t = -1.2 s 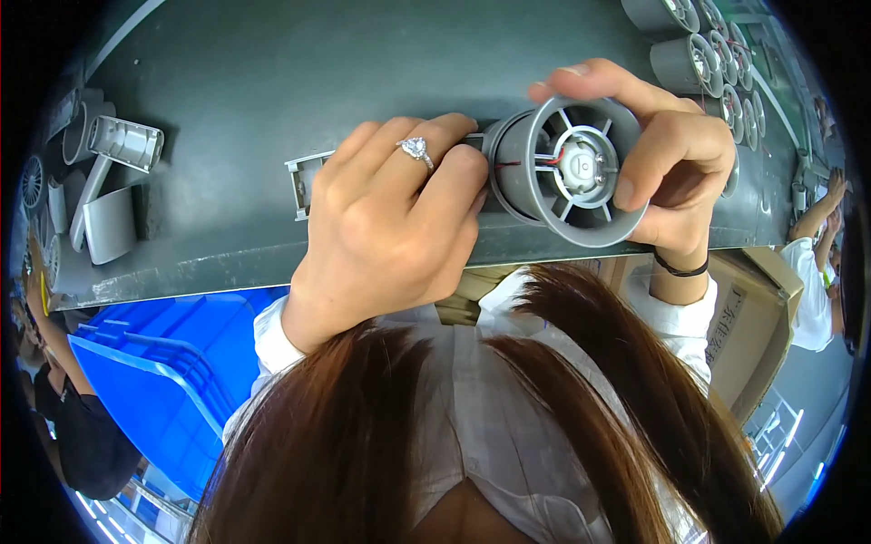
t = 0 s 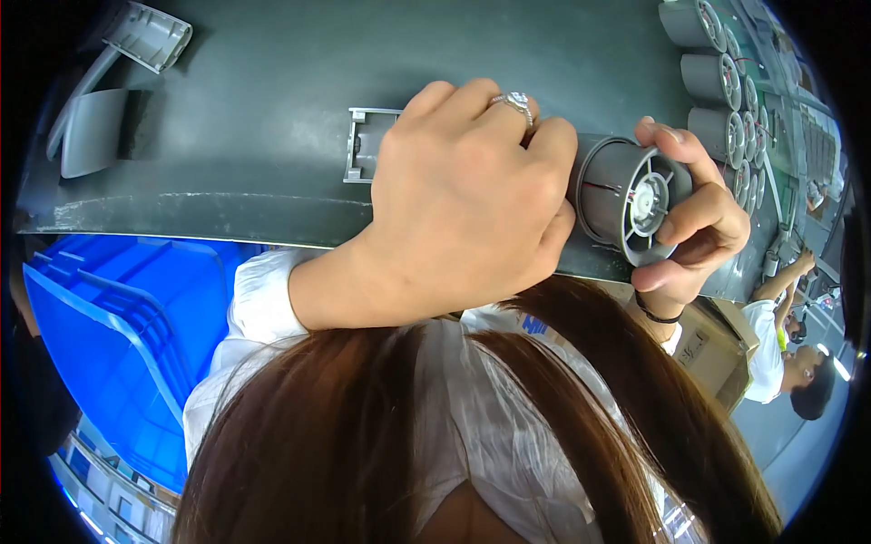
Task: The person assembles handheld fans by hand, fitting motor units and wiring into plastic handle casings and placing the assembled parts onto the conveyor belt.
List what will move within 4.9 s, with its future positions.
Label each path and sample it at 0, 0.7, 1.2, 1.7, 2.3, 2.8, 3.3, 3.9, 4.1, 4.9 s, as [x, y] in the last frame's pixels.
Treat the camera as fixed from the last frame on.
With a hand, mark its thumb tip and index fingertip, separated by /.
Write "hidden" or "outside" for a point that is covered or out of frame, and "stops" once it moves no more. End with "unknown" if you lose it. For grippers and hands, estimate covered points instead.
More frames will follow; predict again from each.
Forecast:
grey cylindrical fan motor unit: [637, 203] [619, 206] [608, 205] [604, 203] [603, 202] [597, 201] [600, 199] [606, 201] [608, 200] [642, 191]
grey plastic fan handle casing: [504, 170] [506, 178] [503, 177] [495, 179] [497, 178] [504, 176] [515, 176] [517, 182] [512, 178] [574, 155]
left hand: [509, 179]/[533, 159] [472, 174]/[498, 144] [482, 176]/[494, 143] [497, 192]/[513, 168] [506, 182]/[509, 164] [485, 175]/[461, 161] [480, 166]/[452, 159] [455, 180]/[441, 170] [447, 175]/[434, 168] [520, 113]/[510, 108]
right hand: [623, 310]/[662, 237] [597, 272]/[638, 228] [586, 270]/[647, 164] [584, 265]/[640, 165] [577, 285]/[639, 166] [577, 275]/[632, 167] [575, 272]/[620, 174] [579, 261]/[598, 188] [569, 248]/[605, 172] [602, 222]/[628, 164]

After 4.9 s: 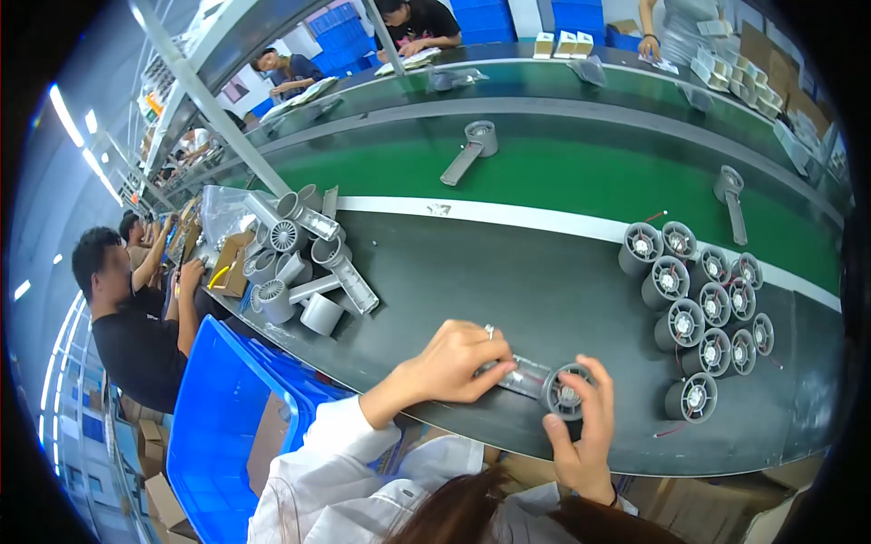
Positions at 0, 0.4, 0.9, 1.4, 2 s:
grey cylindrical fan motor unit: [569, 392] [546, 155] [542, 125] stops
grey plastic fan handle casing: [533, 381] [532, 165] [530, 138] stops
left hand: [505, 363]/[497, 361] [525, 172]/[513, 171] [434, 219]/[414, 208] [348, 239]/[329, 233] [282, 189]/[250, 188]
right hand: [556, 417]/[565, 379] [581, 398]/[583, 380] [567, 406]/[570, 392] stops

